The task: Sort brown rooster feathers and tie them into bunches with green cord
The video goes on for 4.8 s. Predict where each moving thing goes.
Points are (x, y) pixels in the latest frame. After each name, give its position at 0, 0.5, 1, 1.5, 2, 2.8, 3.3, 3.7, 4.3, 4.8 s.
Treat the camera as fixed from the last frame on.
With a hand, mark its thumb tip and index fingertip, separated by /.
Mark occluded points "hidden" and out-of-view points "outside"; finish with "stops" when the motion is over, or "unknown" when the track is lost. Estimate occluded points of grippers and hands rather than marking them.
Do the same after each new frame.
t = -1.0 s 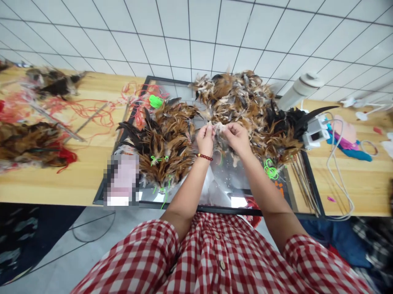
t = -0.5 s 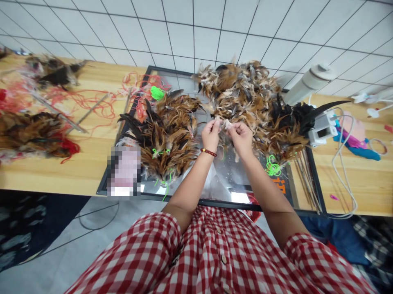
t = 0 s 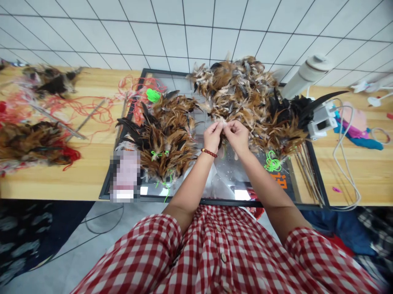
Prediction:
small bunch of brown rooster feathers: (222, 131) (225, 136) (224, 134) (220, 132) (227, 136) (219, 133) (219, 133) (222, 134) (225, 135) (229, 136)
left hand: (223, 121)/(224, 121) (233, 121)/(229, 132) (228, 120)/(226, 130) (219, 116)/(220, 125) (230, 121)/(230, 128) (216, 119)/(218, 124) (220, 118)/(220, 124) (225, 121)/(224, 125) (227, 124)/(227, 128) (234, 126)/(232, 134)
right hand: (223, 124)/(224, 129) (228, 127)/(227, 123) (229, 127)/(232, 127) (233, 135)/(238, 137) unknown

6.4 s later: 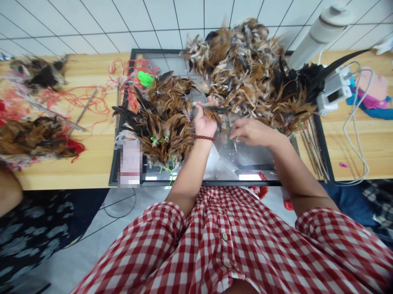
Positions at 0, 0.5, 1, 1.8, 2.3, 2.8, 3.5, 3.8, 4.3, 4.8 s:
small bunch of brown rooster feathers: (212, 113) (223, 112) (233, 113) (238, 103) (251, 103) (243, 115) (217, 125) (223, 122) stops
left hand: (199, 98)/(209, 100) (210, 99)/(220, 95) (236, 107)/(238, 104) (238, 112)/(236, 122) (242, 117)/(240, 123) (230, 107)/(237, 109) (213, 96)/(215, 107) (225, 101)/(225, 108) (224, 101)/(223, 110) (223, 99)/(221, 112)
right hand: (236, 137)/(230, 141) (231, 114)/(227, 101) (244, 105)/(246, 110) (239, 116)/(237, 115) (235, 112)/(242, 114) (231, 111)/(230, 116) (239, 129)/(237, 132) (231, 108)/(235, 113) (220, 117)/(228, 116) (256, 100)/(256, 104)

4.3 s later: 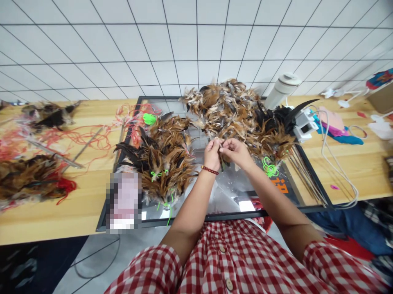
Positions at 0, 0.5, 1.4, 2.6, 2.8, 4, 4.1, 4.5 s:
left hand: (220, 135)/(220, 143) (219, 134)/(218, 145) (210, 139)/(214, 144) (221, 139)/(222, 146) (226, 140)/(227, 149) (211, 134)/(214, 141) (217, 135)/(218, 143) (229, 142)/(229, 146)
right hand: (218, 150)/(224, 147) (246, 132)/(246, 136) (239, 132)/(243, 133) (228, 142)/(227, 142) (229, 142)/(230, 145) (242, 139)/(239, 137) (236, 140)/(235, 136) (226, 143)/(227, 143)

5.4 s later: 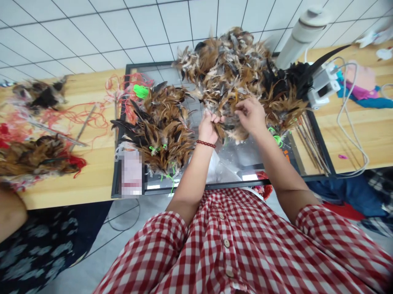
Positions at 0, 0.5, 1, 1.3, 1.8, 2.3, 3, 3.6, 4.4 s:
small bunch of brown rooster feathers: (218, 126) (220, 126) (223, 124) (225, 125) (230, 125) (218, 129) (223, 127) (226, 127) (217, 127)
left hand: (208, 111)/(210, 114) (215, 112)/(218, 117) (221, 108)/(222, 117) (225, 111)/(227, 117) (237, 116)/(235, 123) (210, 104)/(216, 112) (223, 106)/(224, 115) (226, 111)/(229, 115) (206, 106)/(212, 110)
right hand: (234, 112)/(233, 110) (233, 113)/(237, 118) (229, 113)/(231, 115) (236, 112)/(237, 116) (230, 115)/(227, 114) (226, 128)/(235, 130) (232, 122)/(237, 128) (231, 127)/(234, 132) (241, 122)/(241, 122)

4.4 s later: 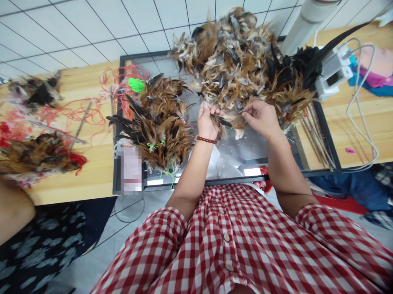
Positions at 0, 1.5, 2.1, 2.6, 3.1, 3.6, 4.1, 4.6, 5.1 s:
small bunch of brown rooster feathers: (217, 121) hidden (220, 122) (224, 123) (225, 119) (227, 119) (228, 119) (229, 120) (234, 129)
right hand: (242, 115)/(242, 115) (231, 117)/(233, 110) (236, 123)/(244, 122) (234, 122)/(234, 124) (231, 117)/(234, 115) (252, 96)/(254, 102) (241, 105)/(241, 108) (238, 112)/(233, 99) (243, 119)/(229, 106)

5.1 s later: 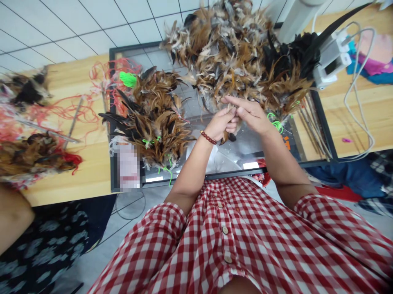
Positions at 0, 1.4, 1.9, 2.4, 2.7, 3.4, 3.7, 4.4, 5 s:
small bunch of brown rooster feathers: (230, 123) (246, 85) (230, 119) (226, 125) (228, 124) (220, 118) (220, 117) (221, 116) (225, 108)
piece of green cord: hidden hidden hidden hidden hidden hidden hidden (270, 117) (240, 95)
left hand: (240, 103)/(235, 112) (220, 94)/(228, 102) (238, 107)/(236, 115) (232, 106)/(231, 115) (232, 106)/(236, 115) (218, 99)/(220, 107) (217, 99)/(218, 106) (220, 100)/(219, 106) (228, 89)/(227, 102)
right hand: (238, 111)/(224, 98) (259, 83)/(255, 92) (230, 110)/(233, 111) (235, 110)/(228, 105) (232, 108)/(232, 110) (232, 120)/(232, 115) (244, 109)/(245, 101) (274, 108)/(272, 106) (242, 93)/(241, 96)

